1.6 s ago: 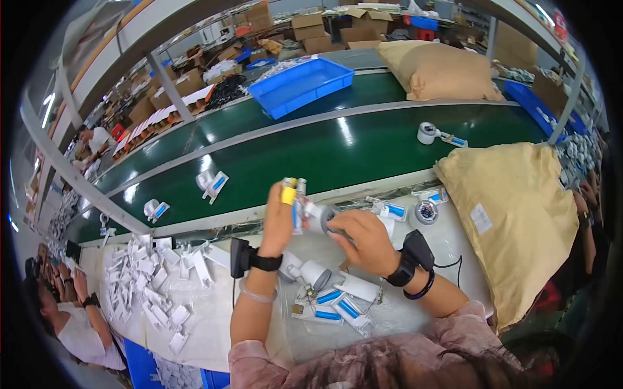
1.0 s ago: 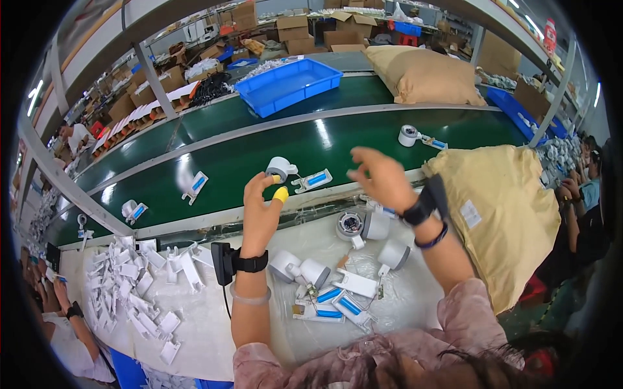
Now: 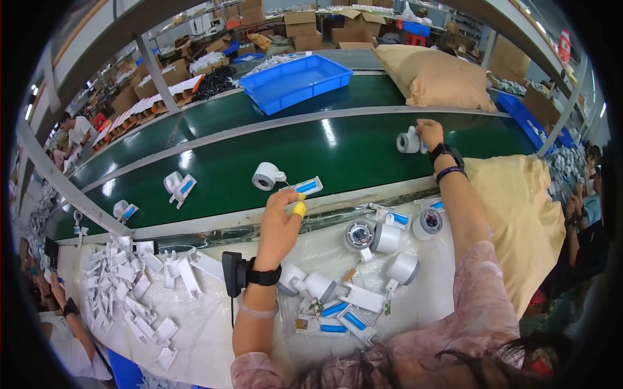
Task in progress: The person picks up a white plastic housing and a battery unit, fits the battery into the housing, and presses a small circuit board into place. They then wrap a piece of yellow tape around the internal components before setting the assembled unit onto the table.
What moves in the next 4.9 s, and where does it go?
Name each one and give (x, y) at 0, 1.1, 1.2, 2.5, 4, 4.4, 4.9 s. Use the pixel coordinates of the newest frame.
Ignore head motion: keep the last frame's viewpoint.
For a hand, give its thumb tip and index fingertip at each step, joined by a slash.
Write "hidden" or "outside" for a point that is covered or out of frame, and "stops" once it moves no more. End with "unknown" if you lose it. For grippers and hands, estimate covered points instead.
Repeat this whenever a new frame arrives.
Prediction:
white mini fan assembly with blue battery: (413, 142) (372, 244) (373, 244) (358, 246) (369, 243) stops
left hand: (295, 212)/(298, 196) (370, 254)/(366, 214) (369, 254)/(366, 214) (347, 219)/(360, 210) (360, 254)/(370, 220) (362, 253)/(369, 226) (376, 252)/(373, 217)
right hand: (416, 121)/(414, 126) (398, 247)/(380, 247) (396, 248)/(379, 249) (382, 230)/(383, 220) (380, 241)/(382, 238) stops

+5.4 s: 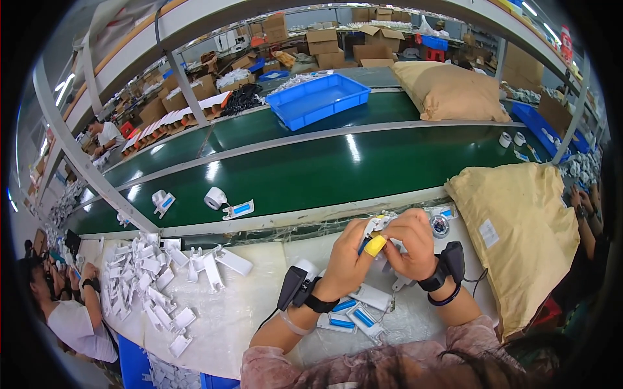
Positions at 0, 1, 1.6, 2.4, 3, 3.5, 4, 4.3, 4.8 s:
white mini fan assembly with blue battery: (374, 235) (362, 237) (374, 239) (310, 206) (285, 191) stops
white mini fan assembly with blue battery: (372, 294) (372, 294) (372, 294) (372, 294) (367, 260) (361, 247) (376, 233) (362, 236) (350, 234)
left hand: (379, 242)/(379, 221) (380, 240)/(384, 226) (373, 233)/(380, 229) (297, 200)/(292, 191) (345, 231)/(348, 215) (350, 225)/(352, 207) (377, 244)/(368, 209) (373, 238)/(362, 207) (355, 220)/(360, 209)
right hand: (386, 238)/(387, 233) (386, 240)/(387, 237) (388, 235)/(388, 226) (386, 226)/(384, 221) (364, 274)/(357, 268) (371, 251)/(373, 246) (391, 219)/(395, 218) (389, 240)/(384, 239) (381, 234)/(383, 226)

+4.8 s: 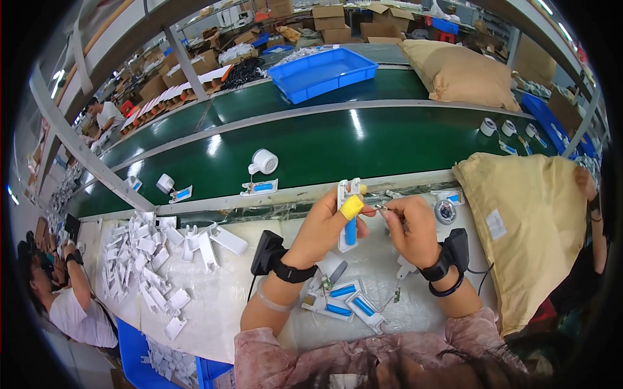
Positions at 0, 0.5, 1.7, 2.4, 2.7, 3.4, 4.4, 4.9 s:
white mini fan assembly with blue battery: (351, 216) (368, 210) (373, 213) (376, 215) (377, 214) (377, 217) (330, 197) (301, 157)
left hand: (358, 201)/(363, 189) (362, 204)/(368, 190) (367, 225)/(378, 194) (368, 230)/(379, 196) (379, 226)/(378, 195) (376, 221)/(379, 199) (326, 180)/(332, 174) (308, 181)/(300, 162)
right hand: (384, 218)/(387, 209) (394, 211)/(395, 202) (388, 221)/(389, 219) (388, 220)/(388, 218) (387, 221)/(388, 219) (387, 221)/(386, 217) (385, 211)/(386, 209) (342, 290)/(323, 288)

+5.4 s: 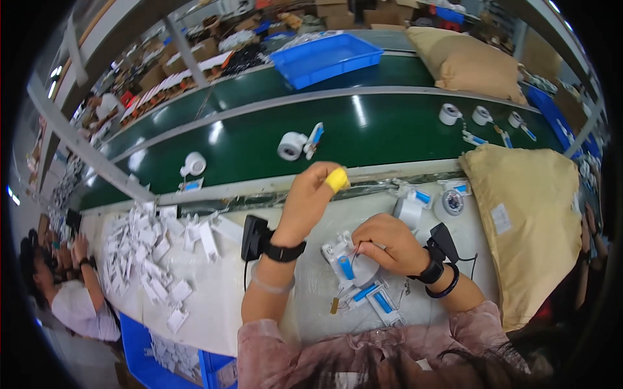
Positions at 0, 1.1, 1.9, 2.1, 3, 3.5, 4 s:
white mini fan assembly with blue battery: (350, 264) (362, 210) (384, 224) (401, 234) (409, 260) (409, 264) (405, 266)
left hand: (339, 178)/(345, 177) (362, 203)/(367, 190) (385, 211)/(392, 202) (401, 237)/(409, 217) (405, 273)/(422, 250) (408, 275)/(420, 251) (408, 277)/(422, 251)
right hand: (359, 251)/(357, 247) (379, 243)/(364, 235) (422, 233)/(425, 218) (432, 251)/(437, 244) (426, 272)/(428, 271) stops

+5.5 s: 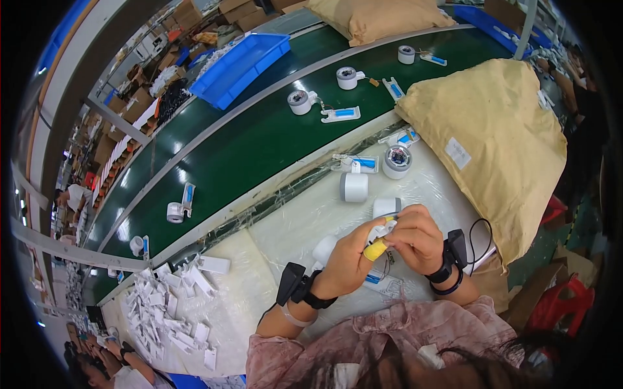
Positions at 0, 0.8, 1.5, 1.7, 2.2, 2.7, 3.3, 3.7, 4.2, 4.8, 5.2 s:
white mini fan assembly with blue battery: (378, 239) (142, 218) stops
white mini fan assembly with blue battery: (326, 252) (326, 252) (324, 257) (338, 230) (318, 278) (332, 285) (339, 273) (344, 274) (347, 275) (351, 274) (352, 276)
left hand: (380, 246)/(381, 220) (296, 200)/(290, 178) (301, 192)/(307, 177) (337, 237)/(338, 209) (327, 284)/(309, 265) (324, 279)/(325, 261) (340, 289)/(332, 259) (342, 289)/(335, 261) (346, 292)/(337, 263) (347, 285)/(339, 263) (344, 285)/(343, 266)
right hand: (389, 242)/(391, 238) (374, 251)/(369, 246) (323, 251)/(326, 247) (340, 235)/(344, 232) (356, 292)/(347, 284) (354, 267)/(354, 261) (356, 276)/(350, 274) (356, 280)/(349, 277) (357, 280)/(350, 277) (358, 281)/(352, 279) (358, 282)/(353, 283)

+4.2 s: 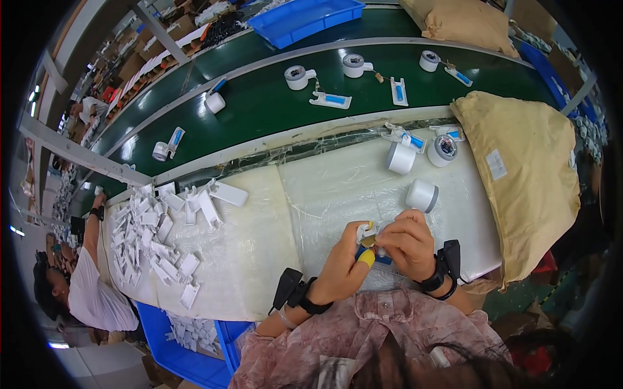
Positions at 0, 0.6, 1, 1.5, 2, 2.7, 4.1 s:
white mini fan assembly with blue battery: (366, 241) (368, 242) (368, 244) (317, 204) (219, 116) stops
white mini fan assembly with blue battery: (311, 85) (311, 85) (311, 85) (311, 85) (278, 89) (281, 100) (312, 258)
left hand: (367, 256)/(367, 224) (369, 249)/(367, 225) (366, 249)/(370, 230) (305, 190)/(312, 177) (270, 103)/(258, 98) (275, 99)/(278, 97) (338, 222)/(342, 216)
right hand: (382, 246)/(381, 240) (382, 248)/(382, 243) (381, 249)/(381, 247) (382, 238)/(378, 232) (385, 244)/(382, 239) (381, 239)/(379, 234) (352, 236)/(352, 230)

